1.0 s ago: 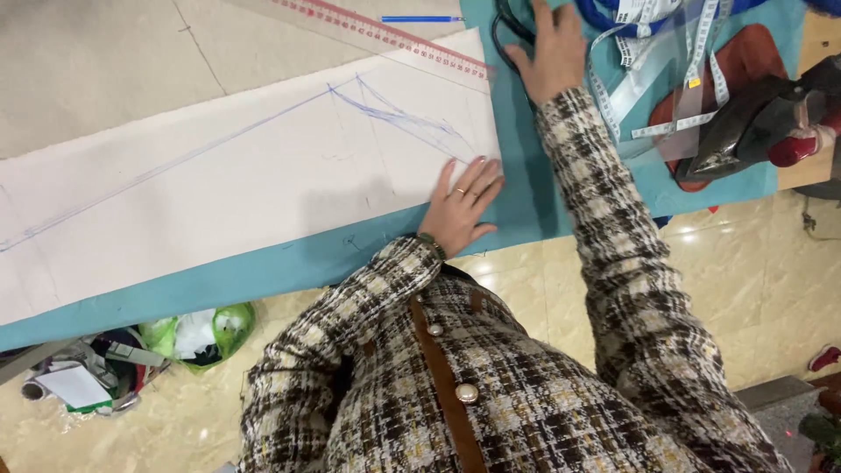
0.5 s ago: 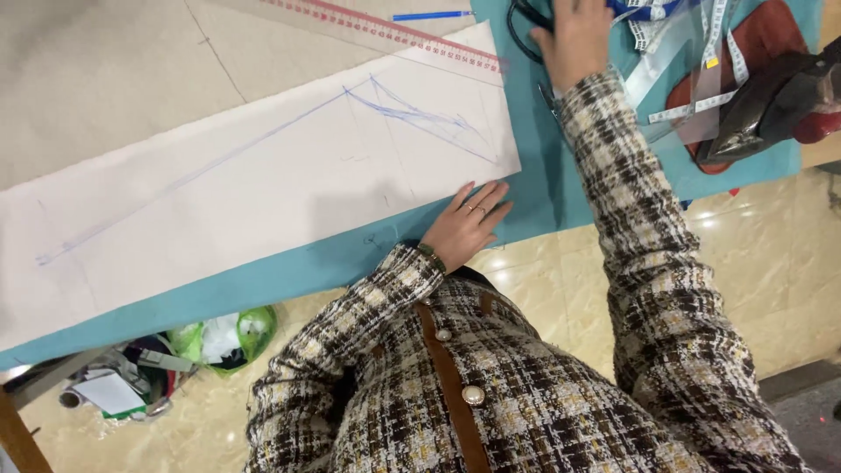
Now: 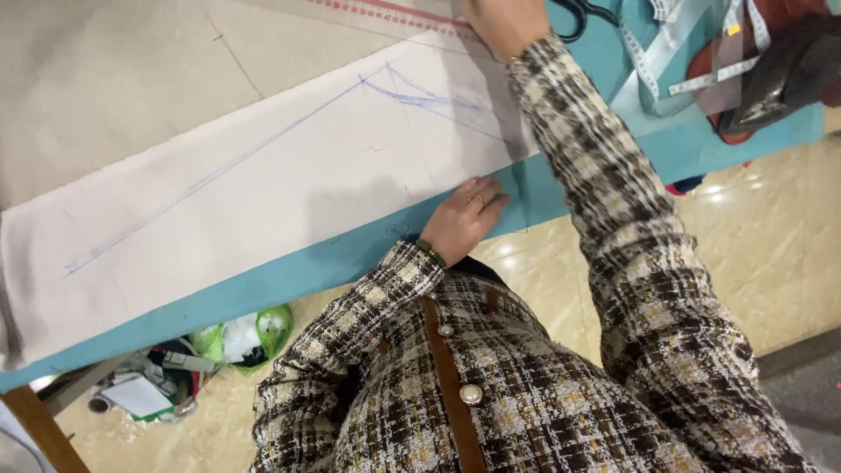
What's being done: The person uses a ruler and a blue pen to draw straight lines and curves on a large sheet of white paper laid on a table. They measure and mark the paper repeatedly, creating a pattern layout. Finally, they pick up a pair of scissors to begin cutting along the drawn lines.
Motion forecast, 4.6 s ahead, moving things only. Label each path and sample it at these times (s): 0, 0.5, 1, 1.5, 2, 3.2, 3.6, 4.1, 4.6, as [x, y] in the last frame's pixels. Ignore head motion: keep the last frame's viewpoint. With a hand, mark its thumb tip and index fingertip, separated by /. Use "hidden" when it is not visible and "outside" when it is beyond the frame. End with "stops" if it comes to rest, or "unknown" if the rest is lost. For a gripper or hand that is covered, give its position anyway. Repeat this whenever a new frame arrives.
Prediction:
blue pen: [497, 85] [571, 155] [560, 163] [561, 156] [575, 129] [536, 80] [540, 113] [536, 144] [550, 121]
large black scissors: [573, 13] [573, 13] [573, 13] [573, 13] [573, 13] [573, 13] [573, 13] [573, 13] [527, 41]
left hand: [502, 214]/[506, 197] [516, 214]/[520, 168] [523, 212]/[523, 172] [523, 211]/[525, 172] [518, 211]/[520, 174] [497, 211]/[484, 193] stops

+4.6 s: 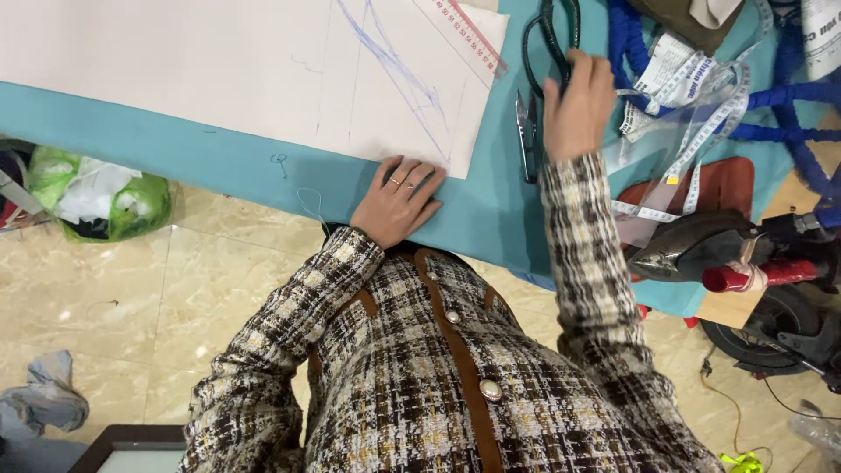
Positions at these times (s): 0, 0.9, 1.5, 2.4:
blue pen: [531, 142] [570, 123] stops
large black scissors: [552, 32] [509, 207] [442, 256] [448, 243]
right hand: [548, 78]/[573, 51] [514, 276]/[511, 231] [439, 299]/[440, 263] [447, 274]/[435, 263]

